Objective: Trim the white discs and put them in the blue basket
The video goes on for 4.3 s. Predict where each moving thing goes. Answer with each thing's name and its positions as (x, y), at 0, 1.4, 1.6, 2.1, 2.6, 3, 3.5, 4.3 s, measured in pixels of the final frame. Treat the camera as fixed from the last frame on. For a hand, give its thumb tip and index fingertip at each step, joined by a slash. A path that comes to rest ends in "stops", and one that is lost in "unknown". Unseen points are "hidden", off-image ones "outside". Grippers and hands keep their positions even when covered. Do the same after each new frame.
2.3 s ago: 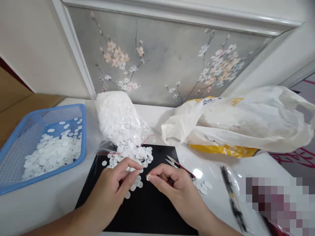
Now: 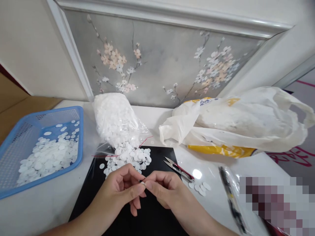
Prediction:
small white disc: (143, 184) (143, 187) (144, 188) (142, 188) (142, 189) (145, 191) (125, 158) (131, 169)
left hand: (147, 182)/(143, 185) (147, 188)/(146, 188) (145, 187)/(145, 193) (143, 184)/(144, 194) (145, 193)/(143, 194) (141, 188)/(140, 198) (125, 158)/(125, 163) (138, 169)/(138, 175)
right hand: (143, 176)/(148, 193) (148, 189)/(147, 193) (147, 191)/(145, 193) (144, 188)/(150, 191) (148, 192)/(147, 193) (148, 193)/(153, 191) (167, 174)/(163, 169) (149, 172)/(144, 175)

